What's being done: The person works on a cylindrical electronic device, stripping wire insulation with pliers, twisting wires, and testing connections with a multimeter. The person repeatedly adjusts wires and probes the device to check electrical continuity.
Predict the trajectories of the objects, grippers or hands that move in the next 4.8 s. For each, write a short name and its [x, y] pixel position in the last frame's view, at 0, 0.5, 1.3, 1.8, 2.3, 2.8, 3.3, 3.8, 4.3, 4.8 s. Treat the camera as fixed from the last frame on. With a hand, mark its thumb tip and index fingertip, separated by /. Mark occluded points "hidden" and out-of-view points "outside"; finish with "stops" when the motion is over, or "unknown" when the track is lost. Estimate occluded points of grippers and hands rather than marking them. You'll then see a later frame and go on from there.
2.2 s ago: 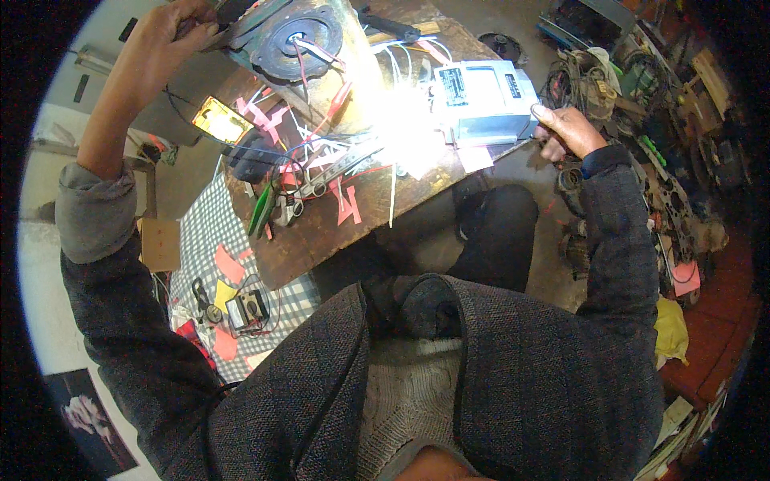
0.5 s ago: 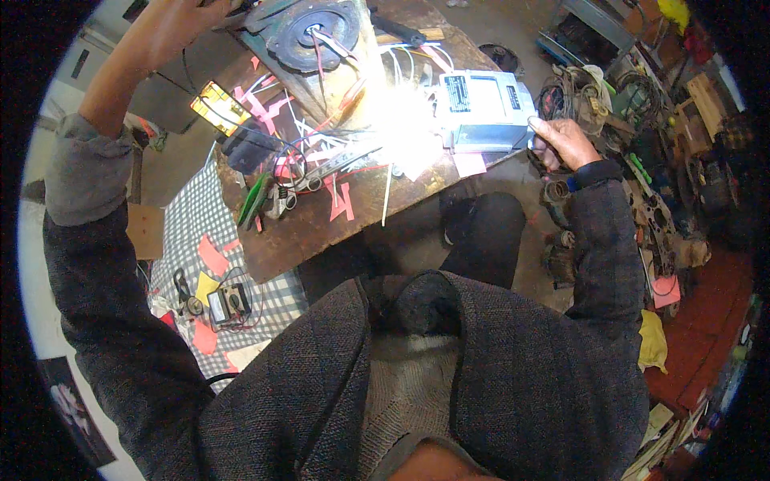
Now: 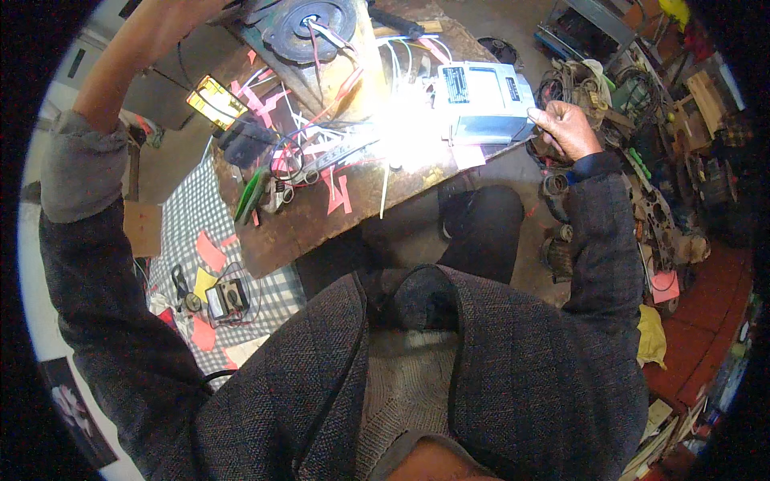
grey insulation tester box: [485, 103] [485, 103] [479, 108] [477, 103] [476, 104] [472, 106] [468, 106] [489, 100] stops
red and black clip test leads: [192, 72] [201, 64] [341, 101] [352, 87] [352, 86] [364, 133] [391, 180] [413, 198] [412, 221] [452, 164]
left hand: outside [184, 68]/[192, 70] [334, 100]/[358, 111] [351, 82]/[371, 109] [352, 79]/[360, 119] [364, 134]/[372, 163] [390, 189]/[397, 195] [403, 211]/[413, 201] [397, 231]/[412, 224] [386, 218]/[393, 205]
right hand: [532, 110]/[540, 128] [553, 98]/[559, 109] [449, 83]/[446, 73] [437, 83]/[434, 71] [477, 64]/[481, 53] [478, 115]/[481, 63] [485, 125]/[481, 63] [458, 174]/[455, 112] [422, 235]/[406, 205] [490, 171]/[487, 148]

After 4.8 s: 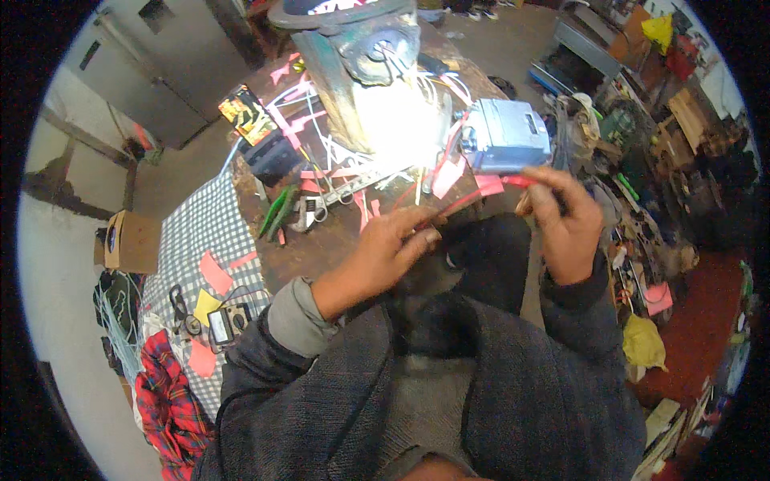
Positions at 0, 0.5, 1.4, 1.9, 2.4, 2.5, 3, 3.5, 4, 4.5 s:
grey insulation tester box: [508, 136] [508, 136] [511, 138] [528, 144] [441, 240] [366, 255] [185, 233] [210, 256] [209, 259] [213, 251]
red and black clip test leads: [493, 185] [565, 107] [515, 98] [504, 143] [482, 216] [482, 216] [482, 216] [482, 216] [482, 216] hidden
left hand: [432, 233]/[437, 222] [450, 189]/[452, 174] [515, 141]/[509, 99] [518, 165]/[523, 109] [422, 285]/[409, 191] [348, 291]/[327, 202] [188, 236]/[158, 227] [215, 261]/[183, 257] [214, 262]/[180, 259] [212, 232]/[180, 227]
right hand: [532, 188]/[528, 170] [603, 109]/[598, 100] [530, 131]/[531, 114] [530, 153]/[533, 112] [505, 246]/[513, 186] [496, 252]/[502, 190] [464, 238]/[456, 205] [519, 179]/[525, 167] [532, 149]/[537, 139] [534, 147]/[545, 135]

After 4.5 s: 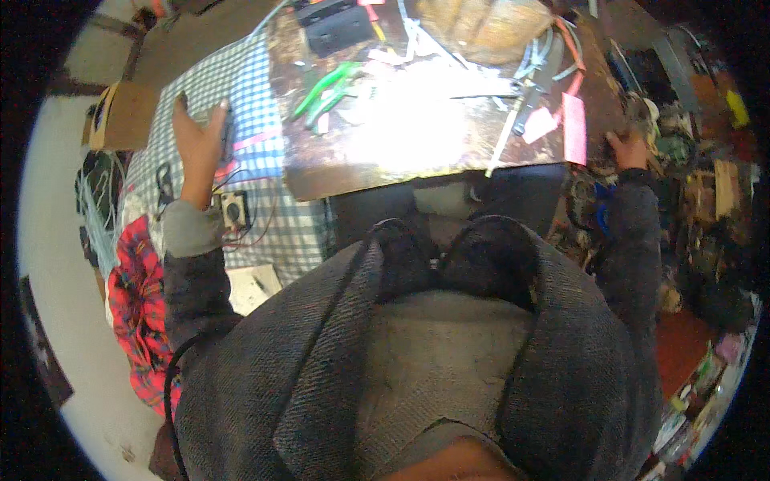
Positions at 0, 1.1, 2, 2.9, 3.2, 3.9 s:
bunch of motor lead wires: hidden [604, 28] [590, 37] [602, 37] [605, 45] [610, 38]
left hand: [224, 104]/[182, 96] [524, 3]/[519, 3] outside/[569, 27] outside/[571, 42] outside/[566, 28] [472, 31]/[481, 37]
right hand: [609, 131]/[622, 126] [584, 128]/[583, 117] [580, 121]/[580, 101] [573, 121]/[574, 100] [573, 116]/[575, 99] [587, 120]/[591, 112]

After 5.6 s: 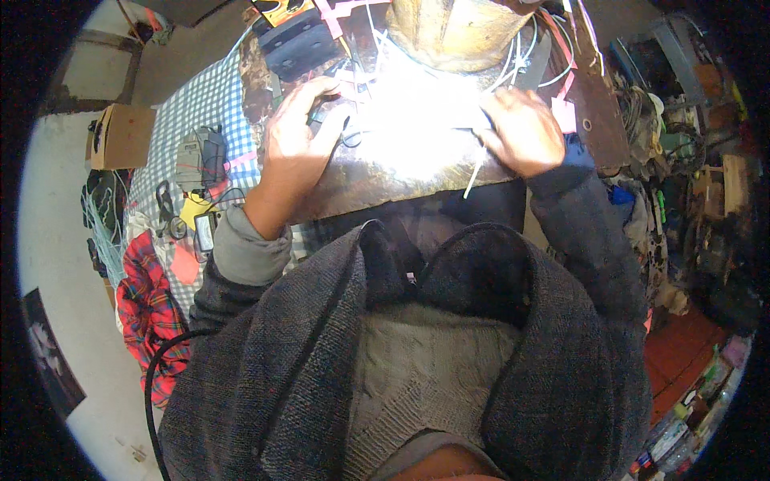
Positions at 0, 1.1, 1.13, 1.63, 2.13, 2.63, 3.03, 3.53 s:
thin white wire sleeve: hidden hidden hidden [449, 132] [441, 155] [454, 158] [452, 146] [470, 133]
left hand: [338, 106]/[335, 81] [405, 88]/[385, 85] [407, 89]/[389, 86] [431, 138]/[430, 121] [414, 145]/[416, 137] [436, 158]/[438, 158] [427, 140]/[428, 129] [465, 137]/[469, 119]
right hand: [482, 132]/[482, 103] [480, 117]/[484, 106] [480, 116]/[483, 105] [477, 150]/[474, 132] [472, 165]/[472, 150] [471, 169]/[473, 157] [481, 158]/[490, 144] [486, 153]/[490, 131]

